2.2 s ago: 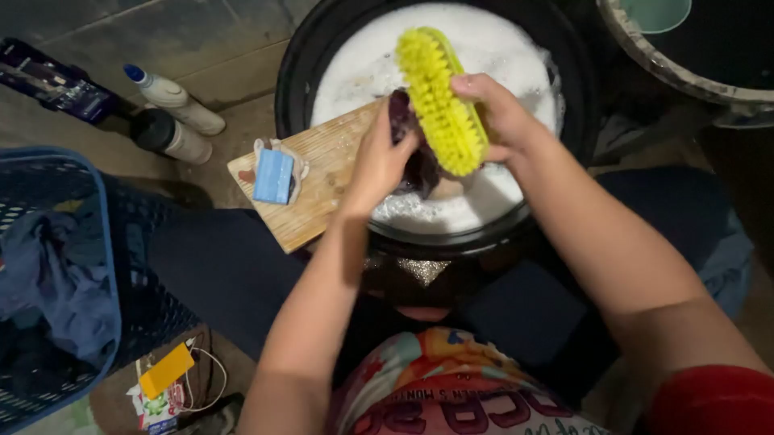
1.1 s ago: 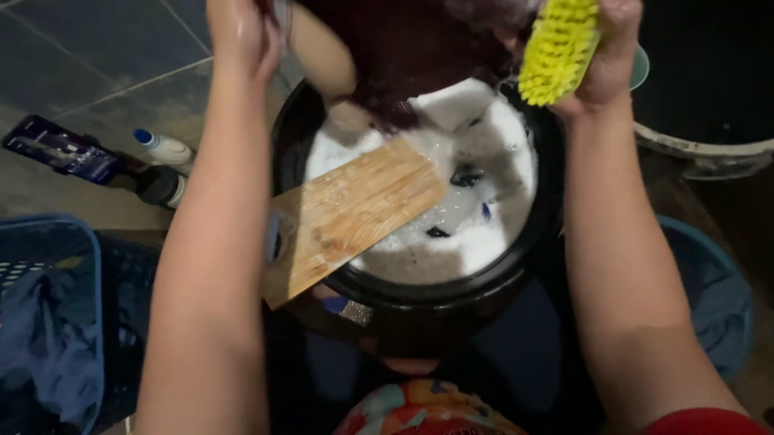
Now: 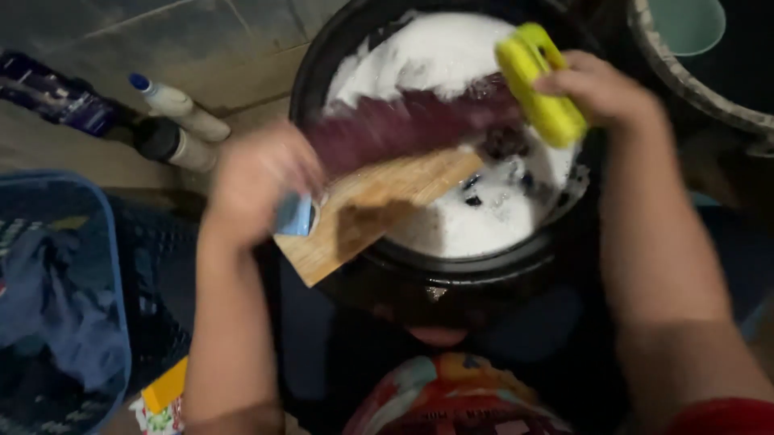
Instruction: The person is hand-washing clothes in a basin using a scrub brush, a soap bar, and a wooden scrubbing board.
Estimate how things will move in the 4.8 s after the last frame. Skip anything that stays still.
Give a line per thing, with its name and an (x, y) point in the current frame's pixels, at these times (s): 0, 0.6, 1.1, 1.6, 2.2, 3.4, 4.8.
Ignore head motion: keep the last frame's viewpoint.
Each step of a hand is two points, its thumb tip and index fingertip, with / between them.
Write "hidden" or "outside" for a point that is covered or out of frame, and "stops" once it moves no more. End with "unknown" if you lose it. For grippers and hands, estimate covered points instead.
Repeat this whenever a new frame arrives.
yellow scrub brush: (541, 85) (465, 141) (404, 226) (488, 145) (499, 223) (429, 141) (392, 210)
maroon garment: (414, 127) (431, 177) (451, 163) (437, 180) (448, 175) (422, 183) (434, 165)
left hand: (291, 163)/(304, 184) (391, 253)/(384, 260) (389, 265)/(381, 268) (384, 268)/(384, 263) (424, 162)/(415, 158) (363, 230)/(358, 233) (363, 244)/(364, 236)
right hand: (540, 92)/(530, 91) (444, 169)/(459, 135) (436, 192)/(452, 148) (486, 165)/(496, 125) (507, 230)/(482, 219) (410, 180)/(416, 140) (403, 223)/(394, 185)

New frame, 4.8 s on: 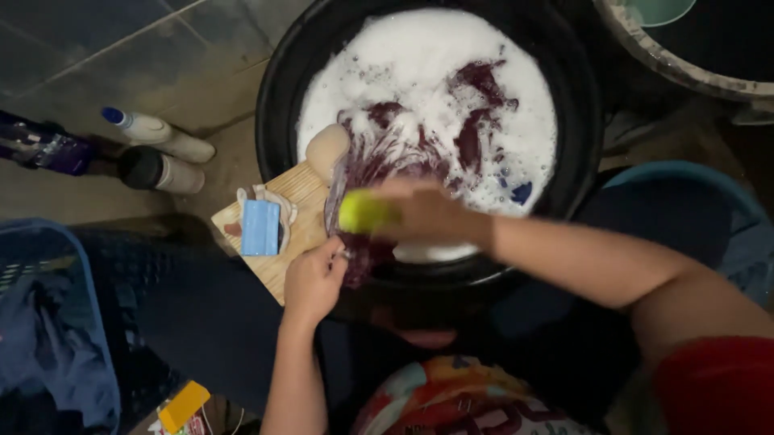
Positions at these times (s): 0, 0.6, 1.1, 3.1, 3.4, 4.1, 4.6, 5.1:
yellow scrub brush: (368, 213) (487, 194) (480, 129) outside (622, 11) (378, 225) (406, 144) (361, 235)
maroon garment: (405, 163) (408, 167) (402, 172) (439, 52) (442, 45) (429, 136) (432, 140) (435, 141)
left hand: (341, 250)/(341, 241) (365, 178)/(358, 173) (378, 180)/(367, 175) (264, 11)/outside unknown
right hand: (380, 225)/(367, 187) (511, 202)/(485, 192) (468, 137)/(467, 113) outside (640, 11)/outside (392, 236)/(382, 195) (389, 179)/(400, 167) (369, 226)/(371, 192)

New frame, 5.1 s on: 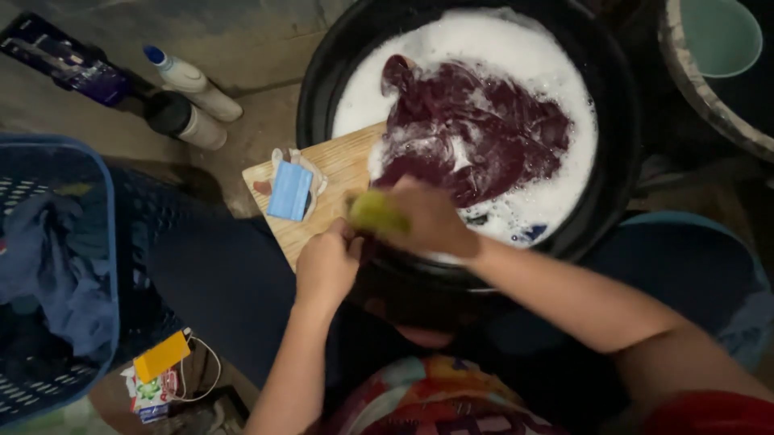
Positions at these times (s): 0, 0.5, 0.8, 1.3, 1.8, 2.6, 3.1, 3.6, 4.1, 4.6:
yellow scrub brush: (379, 215) (496, 229) (478, 193) (427, 140) (375, 234) (485, 148) (506, 153) (632, 26) (518, 180) (464, 192)
maroon garment: (469, 135) (462, 140) (449, 131) (443, 166) (461, 147) (437, 156) (425, 147) (459, 28) (449, 142) (448, 134)
left hand: (359, 237)/(348, 238) (386, 216)/(362, 214) (378, 200)/(368, 205) (354, 270)/(342, 270) (348, 262)/(344, 260) (374, 198)/(358, 188) (361, 108)/(378, 107) unknown
right hand: (388, 207)/(395, 175) (490, 243)/(475, 219) (475, 194)/(449, 183) (404, 180)/(415, 143) (381, 214)/(400, 194) (476, 149)/(479, 136) (495, 150)/(493, 145) (648, 28)/(630, 3) (528, 206)/(521, 161) (454, 209)/(441, 185)

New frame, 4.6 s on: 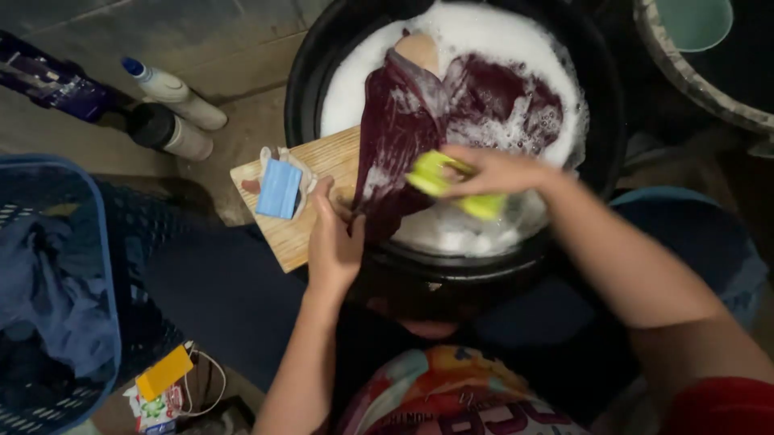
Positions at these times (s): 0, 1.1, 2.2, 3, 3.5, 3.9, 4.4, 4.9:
yellow scrub brush: (456, 185) (384, 197) (464, 107) (375, 218) (410, 122) (405, 129) (390, 211) (505, 220)
maroon garment: (435, 127) (448, 122) (427, 137) (435, 140) (421, 159) (420, 161) (437, 139) (440, 154)
left hand: (360, 219)/(329, 175) (367, 222)/(348, 172) (364, 148)/(359, 157) (351, 241)/(335, 242) (355, 248)/(343, 254) (357, 245)/(346, 253) (356, 236)/(345, 241) (408, 172)/(389, 160)
right hand: (447, 202)/(434, 179) (397, 178)/(414, 146) (470, 92)/(466, 93) (391, 231)/(382, 190) (404, 152)/(402, 126) (397, 160)/(405, 137) (425, 162)/(431, 135) (502, 235)/(500, 219)

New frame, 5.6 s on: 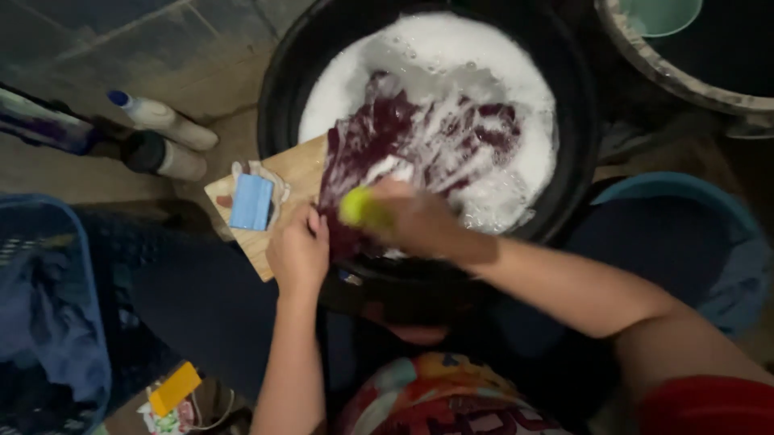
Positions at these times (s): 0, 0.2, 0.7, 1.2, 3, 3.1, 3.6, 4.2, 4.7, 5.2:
yellow scrub brush: (365, 211) (408, 149) (377, 198) (496, 161) (474, 200) (480, 197) (570, 40) (486, 98) (421, 158) (342, 223)
maroon garment: (405, 151) (379, 169) (389, 157) (388, 173) (368, 85) (379, 74) (402, 14) (388, 136) (385, 140) (400, 130)
left hand: (326, 216)/(317, 226) (324, 224)/(323, 231) (326, 217)/(323, 212) (342, 146)/(330, 147) unknown
right hand: (382, 217)/(372, 185) (396, 185)/(408, 147) (410, 168)/(425, 133) (483, 162)/(486, 158) (465, 212)/(461, 178) (468, 213)/(459, 180) (547, 68)/(599, 16) (465, 122)/(495, 76) (397, 183)/(420, 161) (357, 234)/(375, 189)

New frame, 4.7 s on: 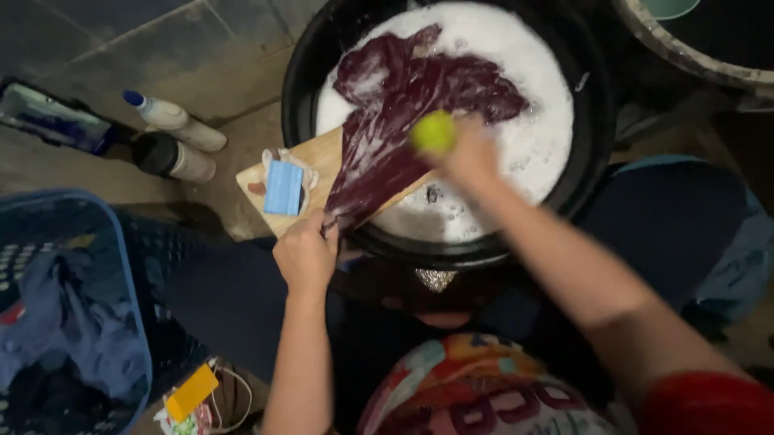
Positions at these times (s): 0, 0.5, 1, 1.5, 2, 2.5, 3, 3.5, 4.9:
yellow scrub brush: (434, 133) (358, 198) (534, 167) (527, 148) (403, 162) (435, 126) (463, 155) (567, 129) (408, 134)
maroon garment: (399, 115) (414, 104) (412, 110) (394, 121) (379, 129) (383, 133) (394, 129) (430, 128) (414, 123)
left hand: (334, 224)/(324, 225) (333, 218)/(328, 220) (410, 168)/(411, 160) (430, 127)/(427, 124) (343, 238)/(333, 244) (351, 244)/(341, 248) (396, 193)/(395, 180) (407, 186)/(400, 162) (354, 225)/(339, 236)
right hand: (411, 159)/(434, 137) (374, 207)/(390, 165) (510, 174)/(513, 153) (509, 155)/(506, 135) (394, 190)/(395, 172) (409, 158)/(414, 143) (471, 133)/(444, 143) (554, 136)/(578, 123) (403, 154)/(419, 117)

